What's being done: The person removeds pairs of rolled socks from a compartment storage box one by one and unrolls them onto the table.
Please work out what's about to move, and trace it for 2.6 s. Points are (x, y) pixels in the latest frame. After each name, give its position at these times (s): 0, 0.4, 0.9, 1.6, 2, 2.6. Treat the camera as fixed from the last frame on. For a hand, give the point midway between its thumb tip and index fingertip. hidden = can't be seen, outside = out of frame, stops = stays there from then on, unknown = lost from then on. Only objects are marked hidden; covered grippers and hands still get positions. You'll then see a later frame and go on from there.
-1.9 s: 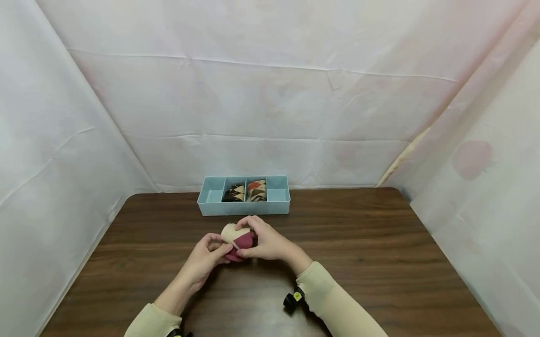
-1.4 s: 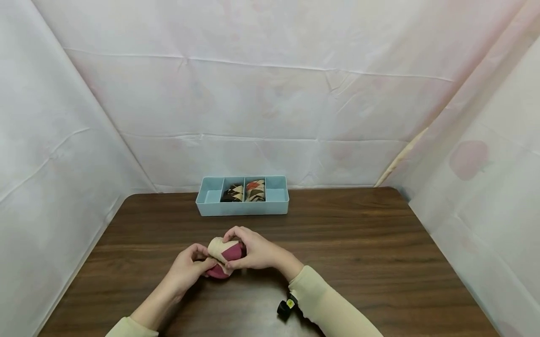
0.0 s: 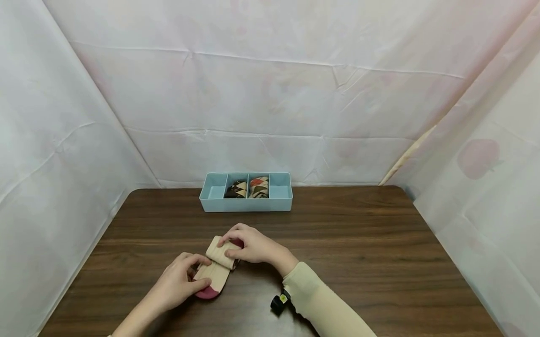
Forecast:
right hand: (220, 252) (220, 252) (219, 259) (220, 260) (225, 242) (237, 230)

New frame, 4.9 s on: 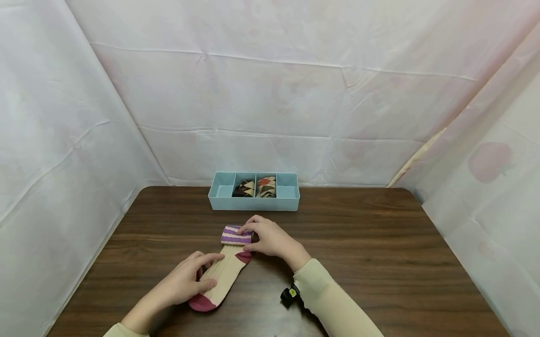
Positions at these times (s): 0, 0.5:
right hand: (239, 243) (237, 226)

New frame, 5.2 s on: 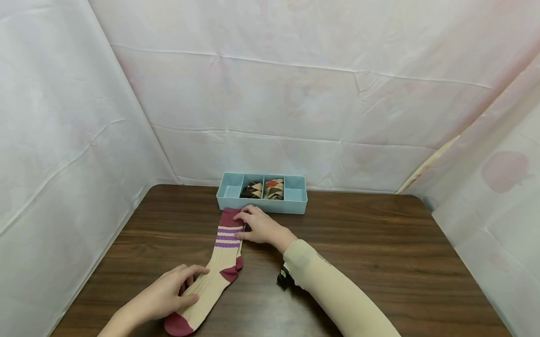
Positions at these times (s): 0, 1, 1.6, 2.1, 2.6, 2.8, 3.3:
left hand: (202, 289) (201, 288) (200, 295) (193, 299) (192, 300) (190, 302) (186, 302)

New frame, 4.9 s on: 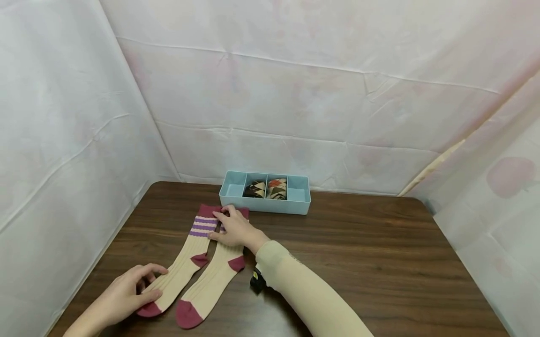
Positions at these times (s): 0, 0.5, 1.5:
left hand: (161, 286) (162, 286) (171, 252)

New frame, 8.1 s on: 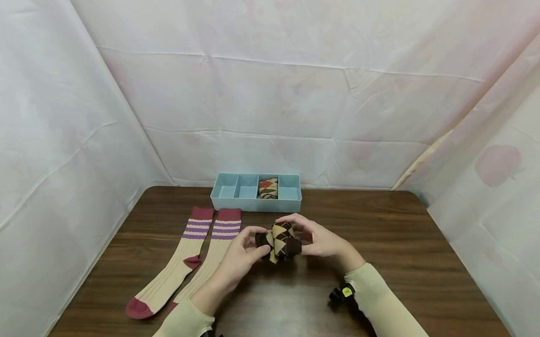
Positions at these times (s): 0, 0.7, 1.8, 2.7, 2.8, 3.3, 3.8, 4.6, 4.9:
brown argyle sock pair: (279, 242) (277, 257) (282, 257) (281, 259) (281, 259) (282, 259) stops
left hand: (267, 241) (267, 263) (266, 269) (271, 273) (271, 275) (272, 278) (273, 276) (272, 281) (273, 284)
right hand: (282, 236) (289, 249) (279, 248) (279, 248) (279, 247) (284, 240) (283, 246) (286, 234) (290, 228)

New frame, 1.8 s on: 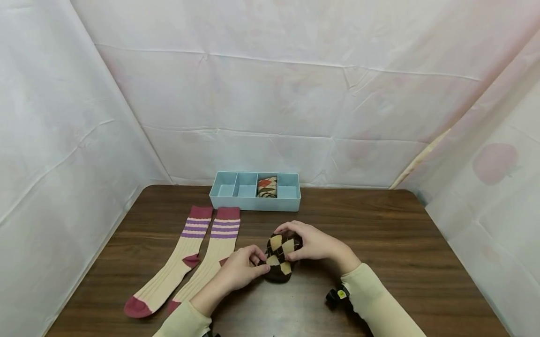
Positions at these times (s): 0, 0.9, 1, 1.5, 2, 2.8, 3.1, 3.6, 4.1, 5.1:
left hand: (266, 268) (270, 272) (271, 274) (271, 277) (272, 275) (272, 279) (272, 282) (273, 283) (272, 283) (271, 293)
right hand: (278, 246) (279, 246) (279, 246) (283, 238) (282, 245) (285, 233) (289, 227) (291, 233) (291, 237) (295, 222)

